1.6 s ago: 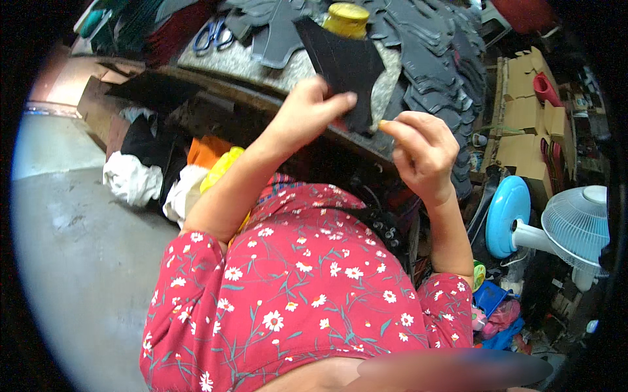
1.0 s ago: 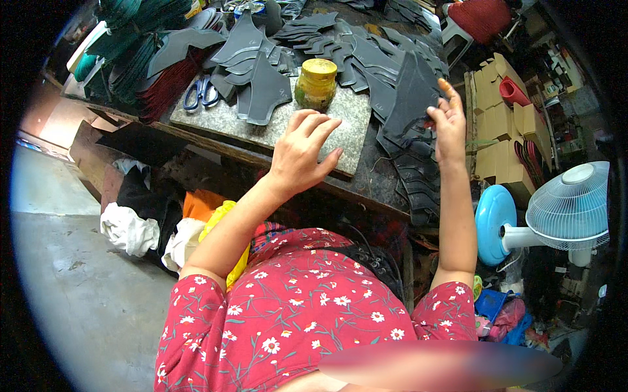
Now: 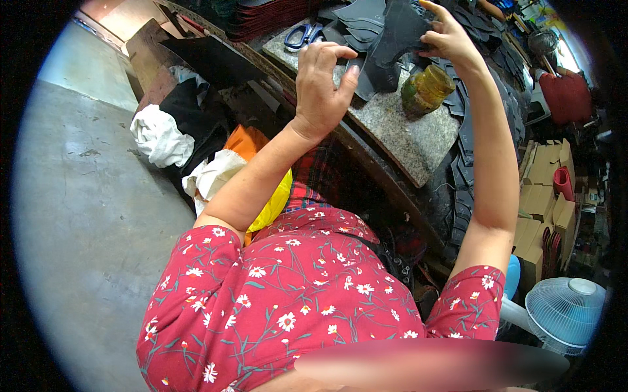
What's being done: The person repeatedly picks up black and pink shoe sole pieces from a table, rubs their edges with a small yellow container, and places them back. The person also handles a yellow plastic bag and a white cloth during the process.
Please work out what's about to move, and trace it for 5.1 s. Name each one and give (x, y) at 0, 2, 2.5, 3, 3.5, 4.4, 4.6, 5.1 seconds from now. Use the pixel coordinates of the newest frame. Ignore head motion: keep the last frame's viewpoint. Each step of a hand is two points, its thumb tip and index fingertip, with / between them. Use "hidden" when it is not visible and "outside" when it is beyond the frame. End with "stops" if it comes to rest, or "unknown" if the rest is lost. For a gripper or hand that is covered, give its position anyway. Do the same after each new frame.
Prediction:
black shoe sole piece: (397, 39) (388, 60) stops
yellow glue jar: (425, 93) (425, 93) (425, 93) (425, 93) (433, 93) (425, 112) (425, 119) (412, 121)
yellow jar lid: (440, 79) (440, 79) (440, 79) (440, 79) (446, 77) (437, 81) (443, 98) (429, 107)
right hand: (423, 37)/(422, 4) (451, 110)/(486, 102) (448, 106)/(482, 97) (446, 98)/(479, 89) (419, 96)/(473, 80) (419, 114)/(438, 96) (433, 131)/(453, 103) (427, 147)/(453, 120)

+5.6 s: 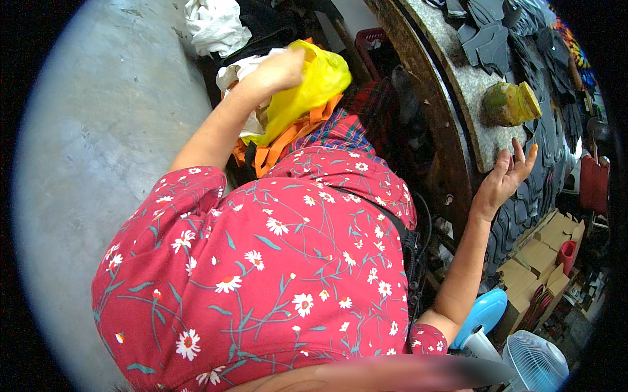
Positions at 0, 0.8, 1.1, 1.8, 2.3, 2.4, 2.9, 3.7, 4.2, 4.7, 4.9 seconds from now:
yellow plastic bag: (309, 88) (327, 106) (322, 103) (322, 113) (340, 122) (344, 113) (343, 103) (405, 122) stops
white cloth: (242, 78) (242, 78) (242, 78) (242, 78) (259, 67) (259, 60) (260, 64) (263, 71) (262, 65) (281, 60) (284, 63)
left hand: (306, 78)/(302, 62) (344, 112)/(345, 100) (325, 38)/(314, 41) (321, 53)/(319, 57) (297, 106)/(294, 99) (288, 91)/(289, 77) (292, 88)/(288, 87) (292, 92)/(299, 78) (295, 91)/(297, 89) (263, 84)/(262, 80) (285, 95)/(284, 91)
right hand: (507, 149)/(532, 145) (507, 148)/(532, 143) (504, 151)/(534, 148) (350, 130)/(362, 70) (419, 162)/(444, 108) (432, 152)/(458, 99) (410, 170)/(442, 105) (491, 167)/(529, 154) (492, 167)/(528, 163) stops

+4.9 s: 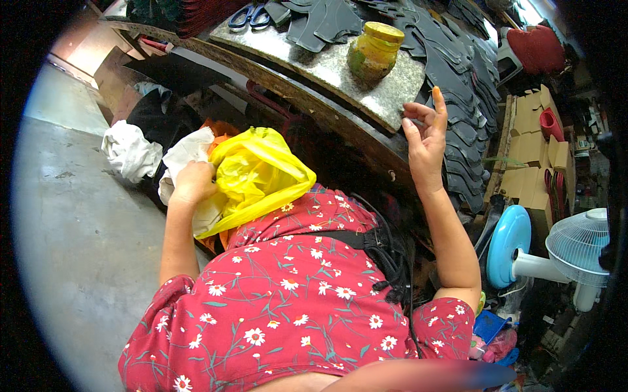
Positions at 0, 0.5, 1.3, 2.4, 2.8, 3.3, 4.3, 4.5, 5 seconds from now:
black shoe sole piece: hidden (163, 135) (417, 79) (388, 105) (357, 93) (364, 90) (363, 105) (372, 139) (451, 64)
black shoe sole piece: hidden hidden (413, 132) (411, 111) (410, 101) stops
left hand: (209, 185)/(207, 180) (151, 166)/(151, 153) (401, 88)/(387, 70) (377, 132)/(381, 123) (363, 115)/(373, 113) (368, 117)/(376, 113) (357, 132)/(366, 127) (363, 169)/(367, 161) (362, 141)/(357, 145)
right hand: (404, 119)/(435, 87) (408, 104)/(439, 74) (430, 111)/(461, 77) (409, 123)/(450, 66) (405, 142)/(405, 100) (396, 153)/(386, 118) (407, 158)/(414, 122) (404, 150)/(435, 89) (471, 64)/(481, 35)

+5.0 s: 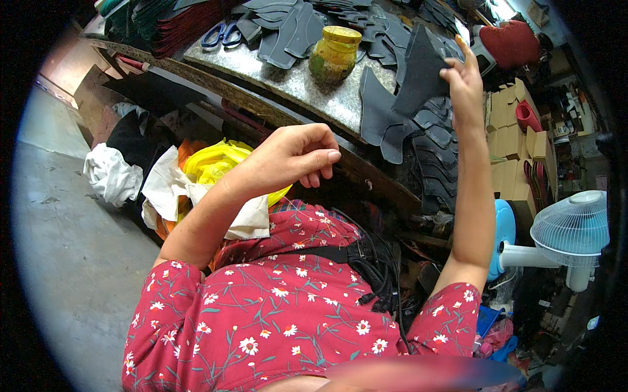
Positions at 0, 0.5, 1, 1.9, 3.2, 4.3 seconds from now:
yellow jar lid: (341, 34) (341, 34) (341, 34) (341, 34) (342, 18) (340, 37)
black shoe sole piece: (422, 71) (464, 43) (428, 15) outside hidden hidden
black shoe sole piece: (382, 118) (382, 118) (382, 118) (382, 118) (382, 118) (360, 106)
left hand: (337, 156)/(333, 160) (332, 142)/(326, 139) (335, 161)/(316, 155) (327, 143)/(297, 144) (333, 14)/(333, 14) (351, 116)/(366, 145)
right hand: (442, 69)/(452, 39) (483, 48)/(490, 35) (442, 19)/(453, 9) (395, 0)/outside (337, 67)/(348, 43) (377, 147)/(363, 117)

